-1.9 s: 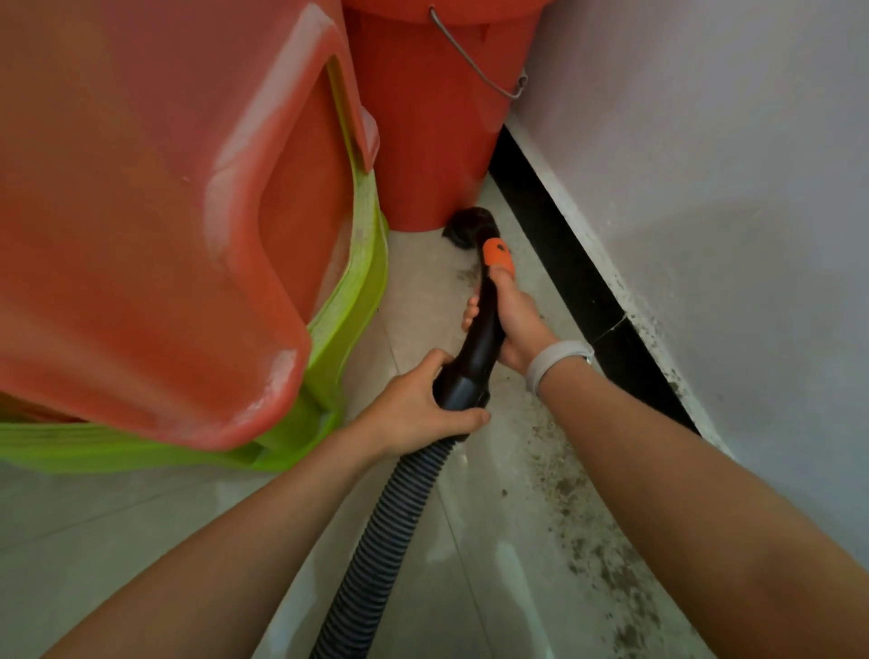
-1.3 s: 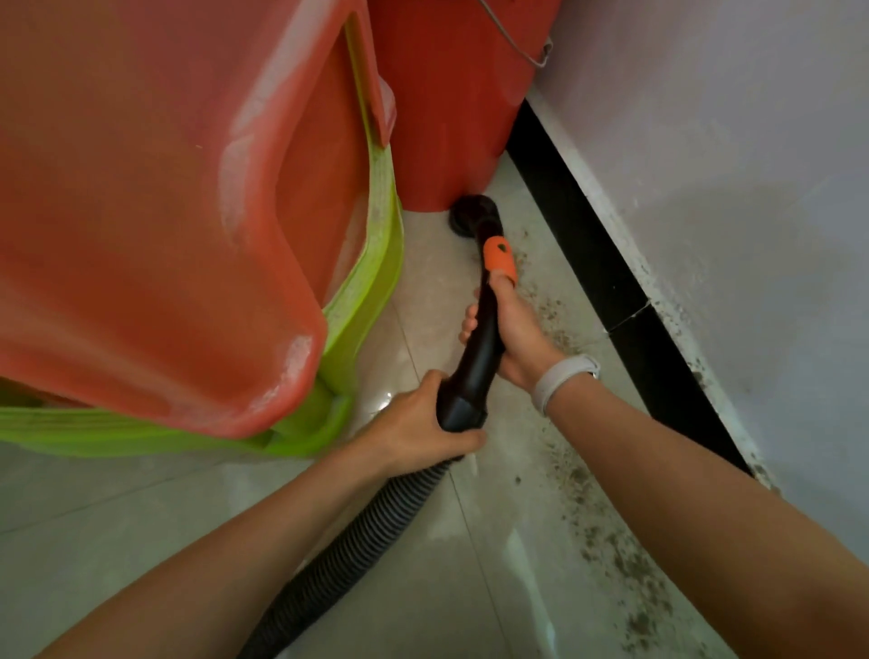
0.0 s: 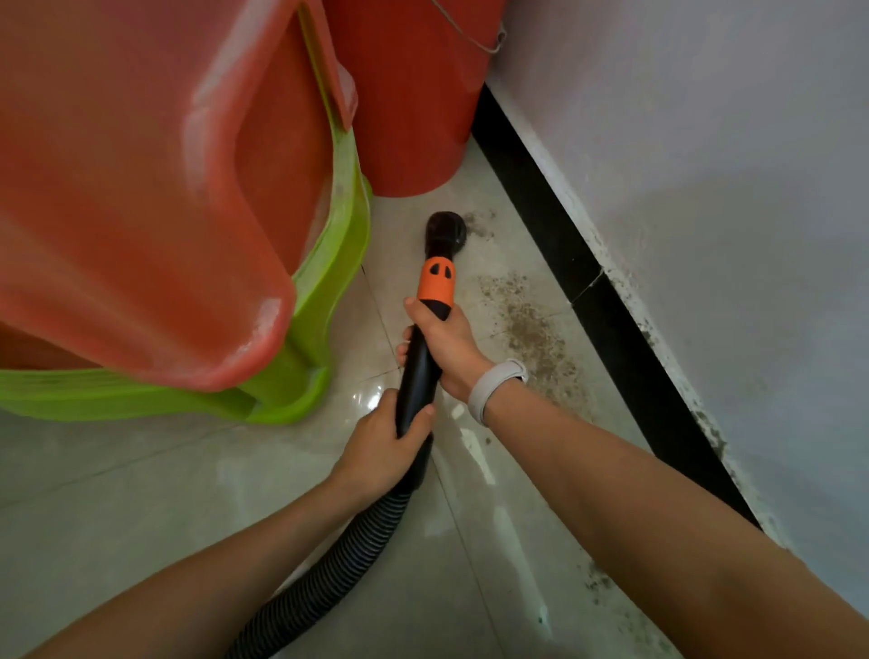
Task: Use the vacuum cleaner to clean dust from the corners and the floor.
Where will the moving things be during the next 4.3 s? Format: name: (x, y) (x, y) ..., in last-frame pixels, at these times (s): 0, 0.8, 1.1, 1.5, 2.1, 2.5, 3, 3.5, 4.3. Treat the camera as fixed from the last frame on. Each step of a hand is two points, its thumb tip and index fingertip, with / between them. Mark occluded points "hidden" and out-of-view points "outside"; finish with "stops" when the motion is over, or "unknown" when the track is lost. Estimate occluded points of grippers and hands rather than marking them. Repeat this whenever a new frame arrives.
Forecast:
black and orange vacuum wand with hose: (425, 347) (428, 332) (405, 303) (446, 278) (460, 352) (454, 302) (418, 334) (421, 409) (365, 482)
left hand: (430, 402)/(413, 412) (432, 381)/(422, 390) (415, 338)/(414, 350) (447, 298)/(448, 314) (455, 380)/(448, 395) (454, 334)/(443, 345) (427, 380)/(406, 386) (428, 458)/(407, 461) (370, 495)/(359, 534)
right hand: (404, 301)/(419, 312) (417, 273)/(418, 295) (395, 239)/(399, 266) (448, 212)/(444, 242) (479, 283)/(468, 305) (461, 239)/(451, 266) (406, 273)/(404, 301) (423, 335)/(417, 361) (380, 397)/(371, 423)

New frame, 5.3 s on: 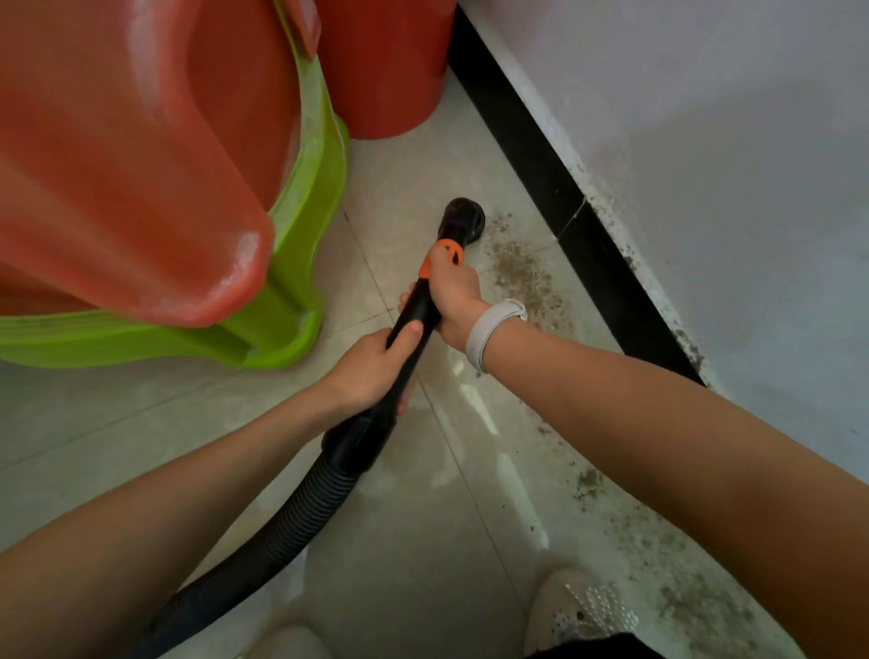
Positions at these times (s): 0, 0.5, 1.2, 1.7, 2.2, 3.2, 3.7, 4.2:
black and orange vacuum wand with hose: (411, 323) (402, 399) (435, 308) (419, 374) (431, 328) (477, 384) (471, 372) (436, 352)
left hand: (421, 323)/(414, 365) (407, 397)/(397, 427) (441, 308)/(425, 341) (425, 378)/(410, 410) (443, 325)/(420, 364) (491, 385)/(462, 416) (479, 378)/(460, 403) (444, 356)/(420, 383)
right hand: (429, 255)/(422, 276) (439, 324)/(430, 339) (460, 249)/(451, 267) (464, 305)/(445, 326) (471, 269)/(456, 288) (534, 330)/(509, 345) (526, 311)/(504, 330) (481, 291)/(465, 314)

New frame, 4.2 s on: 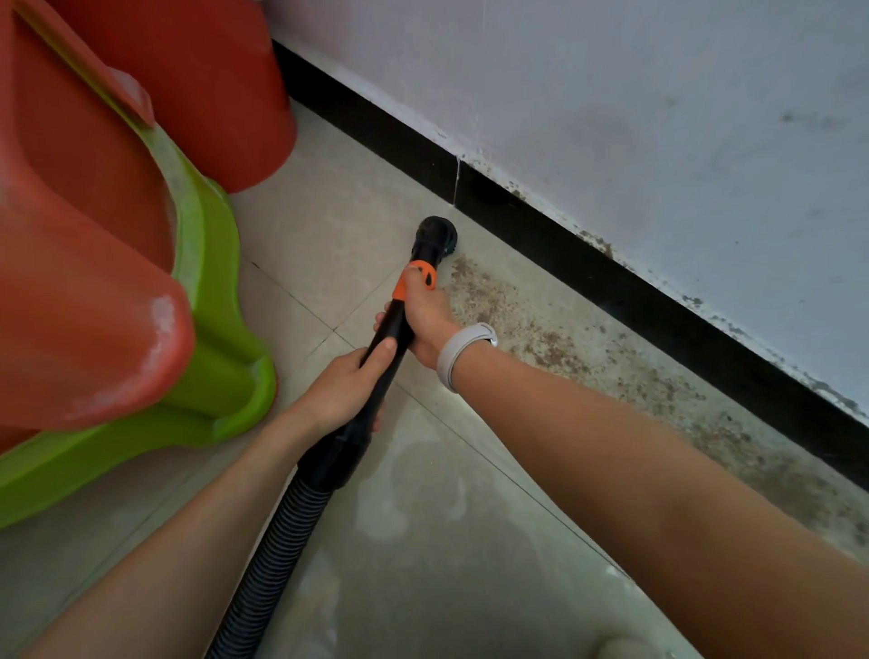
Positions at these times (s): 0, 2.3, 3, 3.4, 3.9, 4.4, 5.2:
black and orange vacuum wand with hose: (390, 340) (335, 547) (270, 592) (324, 510) (357, 417) (378, 438) (428, 478)
right hand: (405, 271)/(400, 296) (367, 446)/(362, 470) (290, 479)/(282, 497) (346, 404)/(340, 422) (384, 323)/(380, 351) (417, 340)/(402, 372) (491, 382)/(468, 409)

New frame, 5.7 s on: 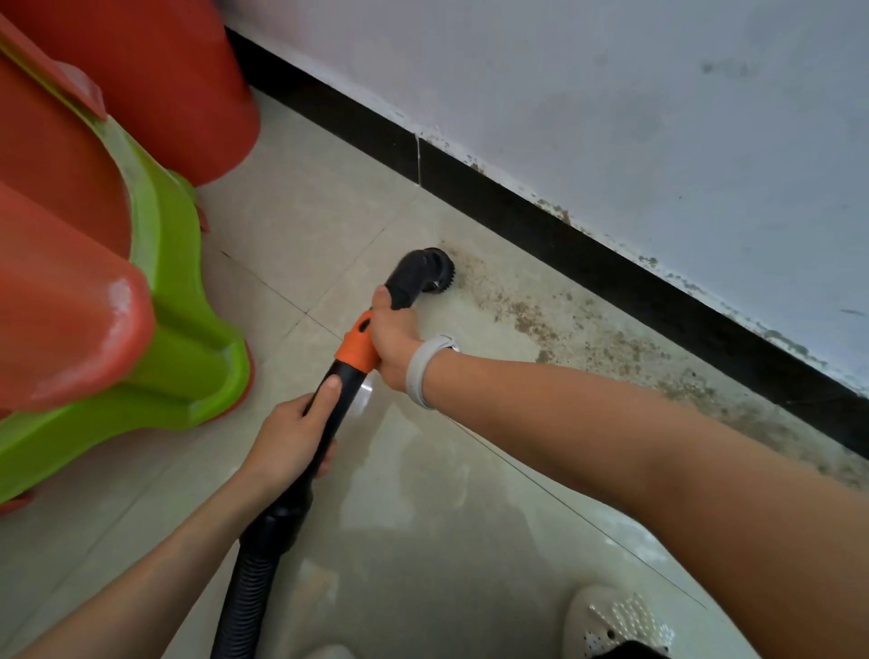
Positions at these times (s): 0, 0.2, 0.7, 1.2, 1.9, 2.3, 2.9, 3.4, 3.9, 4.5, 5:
black and orange vacuum wand with hose: (339, 385) (331, 367) (359, 381) (402, 408) (357, 361) (347, 331) (369, 341) (384, 347) (422, 368) (458, 348) (514, 385)
left hand: (337, 376)/(334, 428) (329, 356)/(328, 407) (359, 368)/(353, 417) (406, 399)/(392, 445) (356, 347)/(358, 396) (348, 313)/(347, 364) (372, 321)/(364, 373) (391, 333)/(378, 379) (432, 355)/(409, 399) (470, 338)/(444, 378) (526, 379)/(499, 417)
right hand: (377, 289)/(380, 316) (353, 269)/(354, 301) (391, 285)/(382, 318) (451, 313)/(435, 345) (380, 265)/(380, 300) (371, 242)/(362, 271) (405, 256)/(395, 285) (427, 268)/(414, 294) (470, 290)/(454, 314) (505, 275)/(492, 299) (568, 317)/(548, 335)

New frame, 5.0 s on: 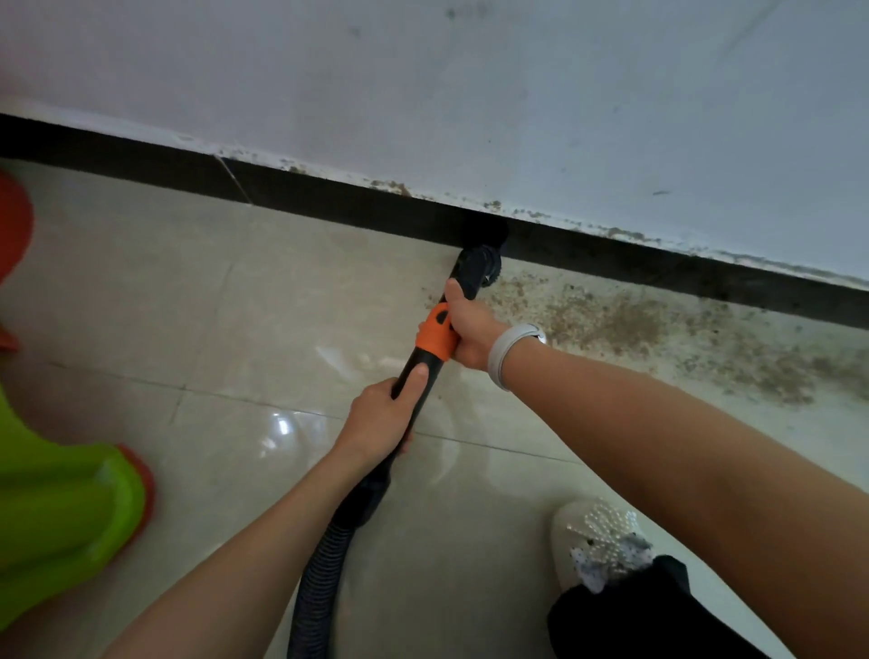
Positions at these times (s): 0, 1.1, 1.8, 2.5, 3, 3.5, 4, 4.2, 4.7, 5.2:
black and orange vacuum wand with hose: (418, 371) (525, 384) (350, 410) (377, 409) (425, 411) (484, 410) (531, 411) (544, 409) (389, 442) (363, 470)
left hand: (423, 364)/(414, 409) (548, 379)/(526, 417) (355, 408)/(357, 459) (384, 402)/(381, 453) (435, 403)/(424, 454) (500, 402)/(483, 449) (556, 405)/(531, 448) (569, 405)/(541, 447) (401, 434)/(390, 489) (370, 460)/(359, 517)
right hand: (443, 285)/(433, 309) (561, 303)/(542, 322) (367, 318)/(364, 329) (394, 323)/(391, 342) (444, 326)/(437, 345) (509, 327)/(497, 345) (563, 335)/(546, 348) (580, 336)/(561, 349) (420, 346)/(411, 367) (386, 371)/(383, 398)

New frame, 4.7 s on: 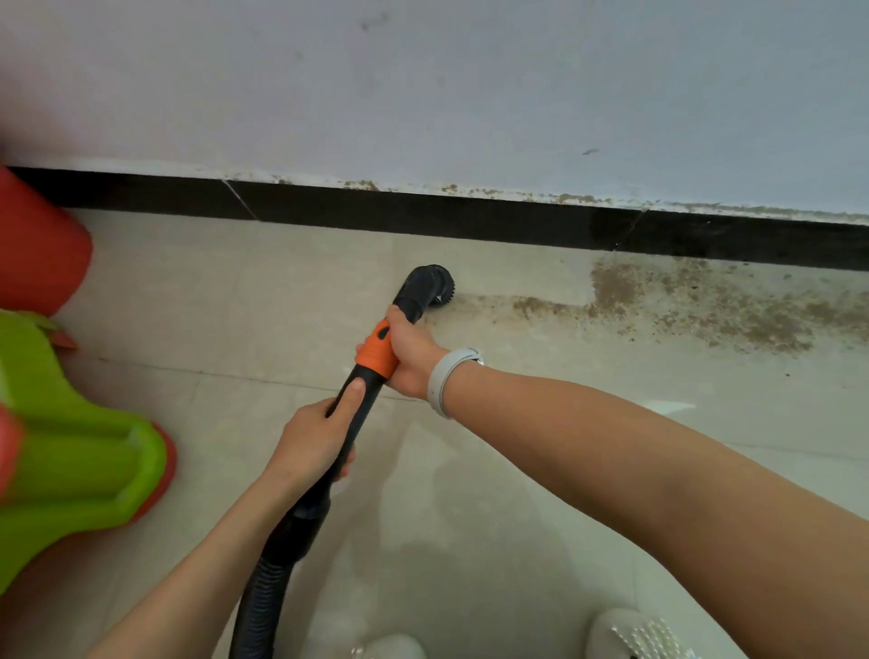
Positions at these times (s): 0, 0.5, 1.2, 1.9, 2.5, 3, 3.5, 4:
black and orange vacuum wand with hose: (357, 393) (334, 417) (411, 405) (486, 396) (479, 377) (310, 397) (377, 386) (463, 365)
left hand: (362, 378)/(356, 429) (335, 403)/(328, 454) (420, 390)/(404, 438) (502, 383)/(482, 425) (496, 363)/(479, 405) (313, 385)/(314, 437) (378, 370)/(376, 418) (472, 351)/(458, 392)
right hand: (385, 311)/(380, 331) (356, 335)/(353, 357) (442, 327)/(433, 347) (522, 324)/(511, 342) (522, 302)/(512, 321) (330, 315)/(331, 335) (397, 308)/(393, 328) (491, 296)/(486, 315)

